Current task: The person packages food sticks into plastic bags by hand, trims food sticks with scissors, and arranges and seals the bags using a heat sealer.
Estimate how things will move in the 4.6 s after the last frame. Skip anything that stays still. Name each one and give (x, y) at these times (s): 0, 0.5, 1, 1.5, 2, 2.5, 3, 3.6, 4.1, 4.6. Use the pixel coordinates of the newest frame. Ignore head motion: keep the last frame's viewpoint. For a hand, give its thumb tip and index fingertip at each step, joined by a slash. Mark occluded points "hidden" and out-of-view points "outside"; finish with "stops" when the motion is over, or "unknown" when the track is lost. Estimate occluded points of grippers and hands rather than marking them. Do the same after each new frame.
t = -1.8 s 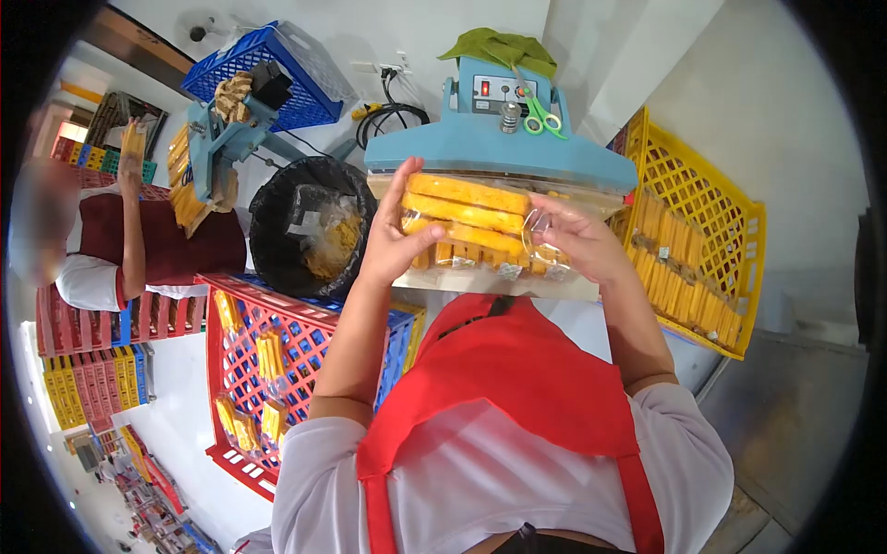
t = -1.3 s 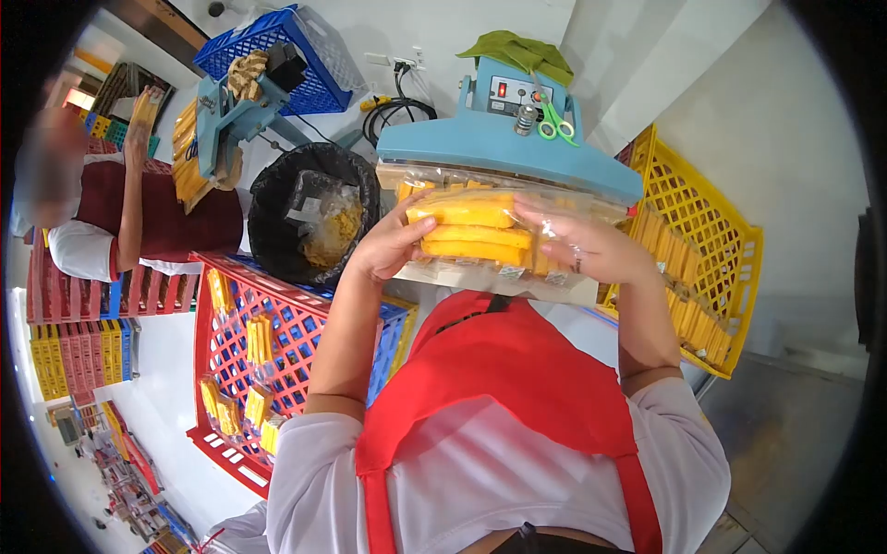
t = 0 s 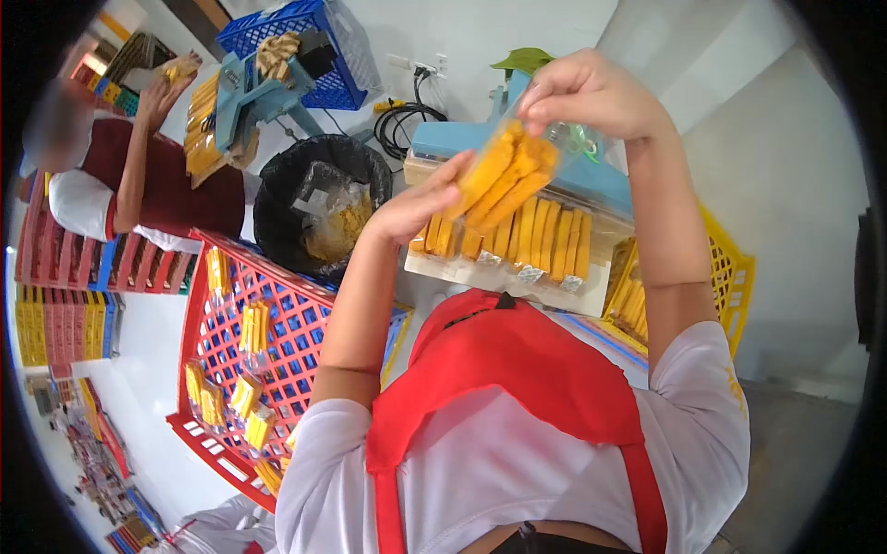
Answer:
clear plastic bag of yellow food sticks: (504, 173) (497, 167) (495, 209) (505, 216) (505, 219) (524, 213) stops
yellow food stick: (504, 173) (487, 165) (506, 207) (526, 214) (634, 240) (486, 155) (409, 174) (341, 204) (290, 218) (270, 227)
green-handled scissors: (575, 137) (575, 137) (575, 137) (575, 137) (575, 137) (575, 137) (573, 129) (573, 130) (316, 209) (295, 201)
left hand: (452, 182)/(468, 151) (440, 188)/(437, 147) (461, 169)/(479, 169) (507, 222)/(513, 187) (503, 223)/(509, 188) (499, 160)/(505, 143) (394, 182)/(408, 168) (326, 202)/(339, 194) (277, 215)/(289, 209) (260, 228)/(270, 223)
right hand: (537, 120)/(529, 125) (572, 101)/(558, 98) (551, 218)/(550, 222) (558, 218)/(555, 225) (671, 247)/(666, 250) (528, 193)/(526, 179) (579, 139)/(582, 125) (579, 151)/(565, 114) (339, 229)/(325, 194) (308, 226)/(305, 193)

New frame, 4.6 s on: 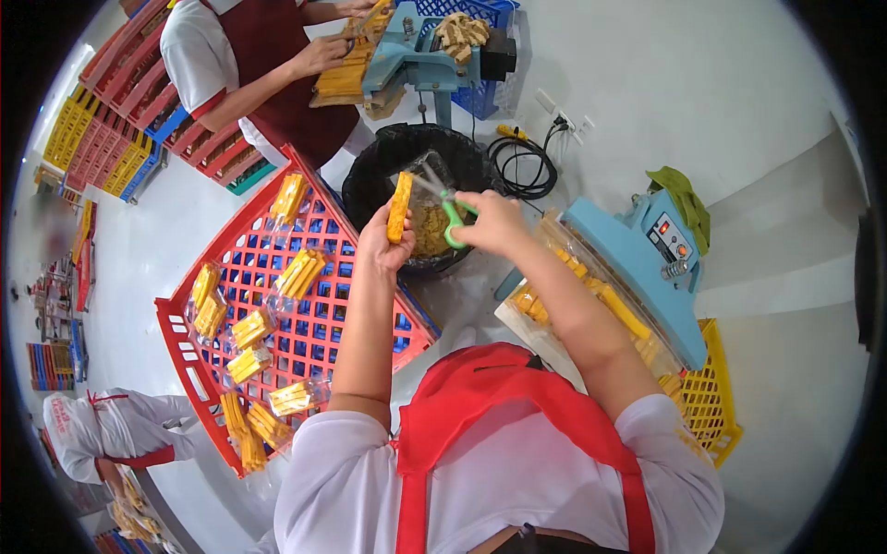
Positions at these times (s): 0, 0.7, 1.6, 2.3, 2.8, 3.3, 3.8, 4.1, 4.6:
clear plastic bag of yellow food sticks: (614, 310) (614, 310) (614, 310) (614, 310) (614, 310) (592, 310) (590, 308) (589, 308) (588, 318)
yellow food stick: (399, 206) (385, 207) (450, 211) (629, 278) (656, 272) (671, 381) (660, 364) (645, 359) (633, 347)
green-handled scissors: (448, 202) (439, 217) (637, 208) (684, 270) (685, 277) stops
left hand: (389, 201)/(402, 202) (374, 201)/(390, 202) (433, 207)/(454, 205) (628, 279)/(630, 270) (660, 270)/(656, 272) (594, 261)/(595, 253) (615, 296)/(617, 285) (615, 299)/(615, 290) (623, 305)/(622, 296)
right hand: (455, 238)/(460, 200) (451, 252)/(454, 212) (639, 239)/(642, 206) (681, 284)/(686, 272) (670, 308)/(672, 291) (685, 400)/(684, 396) (675, 388)/(673, 381) (664, 381)/(661, 373) (665, 375)/(658, 365)

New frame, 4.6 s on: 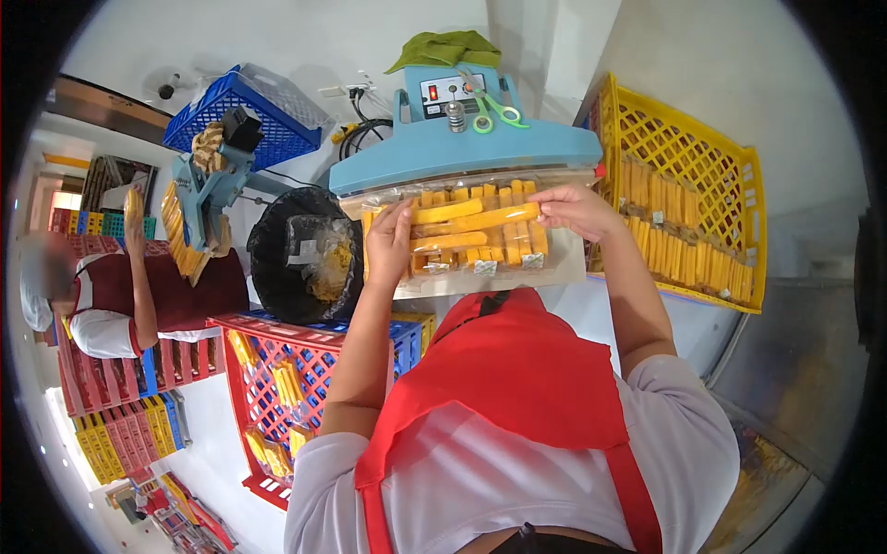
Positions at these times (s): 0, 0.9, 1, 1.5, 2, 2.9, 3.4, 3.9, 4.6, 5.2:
clear plastic bag of yellow food sticks: (448, 227) (404, 188) (410, 177) (402, 188) (487, 169) (584, 235) (604, 266) (598, 262) (587, 253) (588, 219)
left hand: (408, 210)/(410, 201) (410, 210)/(392, 157) (396, 193)/(405, 154) (355, 176)/(397, 153) (482, 185)/(456, 141) (567, 223)/(571, 217) (594, 254)/(597, 249) (579, 213)/(583, 211) (591, 208)/(592, 203) (577, 173)/(569, 168)
right hand: (542, 208)/(531, 204) (549, 81)/(543, 57) (473, 150)/(467, 111) (368, 137)/(365, 138) (519, 201)/(519, 119) (609, 226)/(605, 222) (628, 252)/(627, 247) (617, 222)/(623, 213) (609, 204)/(604, 207) (591, 206)/(591, 190)

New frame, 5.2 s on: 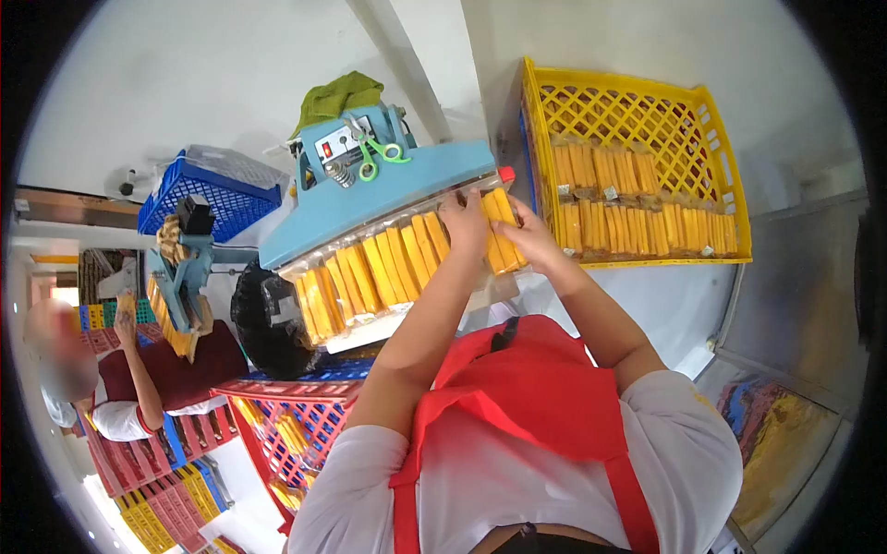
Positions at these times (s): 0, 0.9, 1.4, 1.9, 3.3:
clear plastic bag of yellow food sticks: (502, 231) (474, 239) (471, 238) (481, 235) (385, 279)
left hand: (474, 189)/(469, 184) (330, 350)/(318, 333) (323, 334)/(293, 313) (336, 330)/(306, 302) (314, 396)/(308, 394)
right hand: (495, 219)/(498, 199) (473, 224)/(478, 211) (470, 222)/(474, 211) (475, 220)/(477, 211) (308, 232)/(313, 213)

